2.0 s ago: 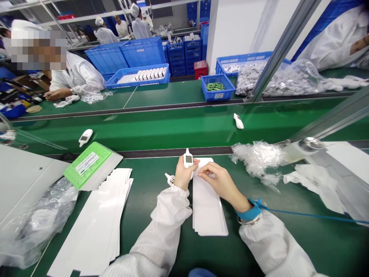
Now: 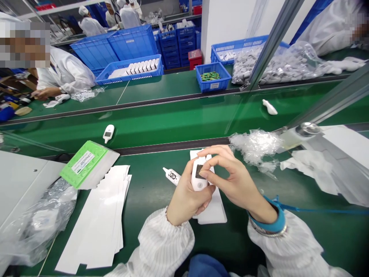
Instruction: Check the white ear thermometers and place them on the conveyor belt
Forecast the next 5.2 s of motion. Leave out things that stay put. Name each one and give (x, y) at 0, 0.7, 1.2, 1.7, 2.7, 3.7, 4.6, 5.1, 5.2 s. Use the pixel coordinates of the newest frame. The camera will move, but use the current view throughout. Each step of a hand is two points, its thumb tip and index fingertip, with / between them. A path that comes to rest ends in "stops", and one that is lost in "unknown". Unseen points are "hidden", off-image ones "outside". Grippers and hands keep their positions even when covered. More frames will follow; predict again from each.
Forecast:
white ear thermometer: (199, 175) (201, 174) (201, 174) (207, 179) (197, 116) (220, 102) stops
white ear thermometer: (108, 133) (108, 133) (108, 133) (108, 133) (108, 133) (188, 155) (203, 175) stops
left hand: (218, 186)/(208, 164) (217, 187)/(208, 164) (217, 184)/(208, 164) (215, 181)/(212, 161) (200, 114)/(199, 115) (187, 160)/(185, 151) (217, 175)/(199, 147) (215, 172)/(203, 149) (218, 175)/(204, 149)
right hand: (202, 170)/(205, 176) (203, 170)/(206, 176) (202, 170)/(207, 173) (196, 175)/(198, 149) (222, 149)/(215, 152) (201, 160)/(201, 147) (208, 162)/(208, 167) (210, 161)/(211, 165) (211, 158)/(211, 163)

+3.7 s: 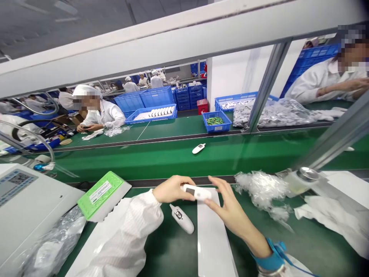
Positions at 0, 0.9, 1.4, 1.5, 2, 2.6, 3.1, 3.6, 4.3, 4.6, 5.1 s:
white ear thermometer: (196, 192) (207, 212) (207, 210) (208, 211) (198, 204) (203, 206) (196, 208) (188, 201) (194, 196) (187, 203) (195, 192)
left hand: (195, 197)/(194, 188) (221, 215)/(206, 186) (220, 212)/(210, 188) (223, 215)/(211, 188) (214, 205)/(203, 193) (217, 211)/(207, 190) (214, 212)/(203, 191) (200, 201)/(192, 193) (207, 197)/(200, 193) (201, 202)/(195, 196) (205, 193)/(199, 187)
right hand: (209, 198)/(209, 185) (214, 201)/(214, 206) (216, 200)/(216, 204) (216, 198)/(217, 203) (225, 215)/(226, 219) (200, 233)/(199, 240) (271, 177)/(268, 179) (260, 191)/(256, 188) (259, 185)/(255, 183) (261, 187)/(258, 182) (215, 190)/(213, 192)

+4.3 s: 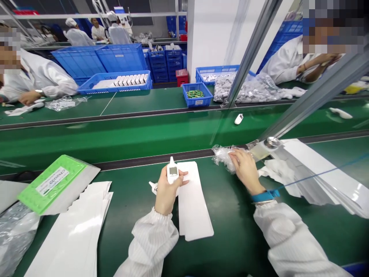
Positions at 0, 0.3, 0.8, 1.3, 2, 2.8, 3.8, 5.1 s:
white ear thermometer: (172, 173) (167, 177) (176, 168) (176, 168) (176, 168) (176, 168) (177, 168) (188, 191)
left hand: (186, 172)/(179, 169) (180, 177)/(173, 172) (184, 168)/(178, 163) (183, 169)/(179, 163) (184, 169)/(178, 164) (184, 170)/(179, 164) (184, 170)/(179, 163) (206, 197)/(192, 173)
right hand: (231, 156)/(228, 154) (233, 157)/(231, 153) (194, 164)/(192, 166) (193, 163)/(191, 165) (193, 167)/(193, 169) (193, 164)/(193, 167) (192, 172)/(192, 175) (191, 185)/(190, 191)

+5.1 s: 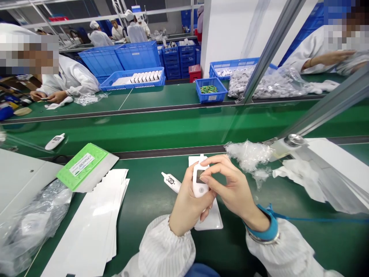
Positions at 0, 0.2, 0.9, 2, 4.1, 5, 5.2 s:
white ear thermometer: (201, 181) (201, 181) (203, 181) (207, 185) (193, 108) stops
white ear thermometer: (55, 142) (55, 142) (55, 142) (55, 142) (128, 119) (215, 158) (214, 157)
left hand: (219, 187)/(205, 164) (220, 188)/(203, 164) (222, 189)/(208, 167) (212, 187)/(211, 166) (154, 125)/(156, 126) (210, 171)/(191, 144) (211, 171)/(191, 144)
right hand: (204, 174)/(203, 180) (204, 174)/(204, 180) (205, 174)/(205, 179) (211, 169)/(214, 158) (208, 161)/(208, 161) (211, 156)/(207, 158) (208, 157)/(211, 159)

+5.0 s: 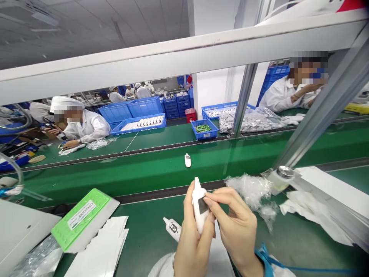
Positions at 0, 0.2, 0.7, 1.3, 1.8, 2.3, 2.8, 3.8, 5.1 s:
white ear thermometer: (201, 209) (200, 208) (195, 201) (195, 207) (186, 206) (180, 199) (184, 194) (185, 194) (204, 217)
left hand: (211, 214)/(192, 185) (212, 214)/(192, 185) (205, 204)/(190, 182) (206, 209)/(192, 185) (197, 203)/(191, 188) (188, 197)/(181, 191) (192, 195)/(184, 188) (194, 194)/(185, 187) (224, 230)/(207, 193)
right hand: (209, 198)/(205, 201) (207, 199)/(209, 201) (203, 221)/(204, 233) (202, 202)/(201, 209) (256, 182)/(257, 181) (238, 198)/(240, 201) (204, 200)/(201, 200) (200, 203)/(199, 203) (206, 208)/(208, 215)

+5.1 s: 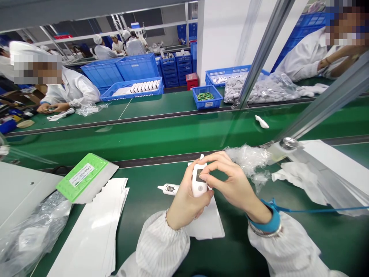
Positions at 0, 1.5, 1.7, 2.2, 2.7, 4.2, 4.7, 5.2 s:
white ear thermometer: (199, 180) (204, 189) (205, 193) (172, 138) (162, 134) (165, 141) stops
left hand: (218, 191)/(203, 160) (208, 187)/(203, 164) (211, 189)/(210, 169) (174, 129)/(175, 131) (167, 135)/(164, 134) (99, 220)/(103, 217) (102, 180)/(85, 165) (99, 178)/(86, 164)
right hand: (202, 173)/(203, 179) (194, 182)/(198, 158) (200, 170)/(201, 170) (214, 174)/(213, 172) (214, 181)/(213, 178) (206, 189)/(207, 187) (185, 191)/(187, 187) unknown

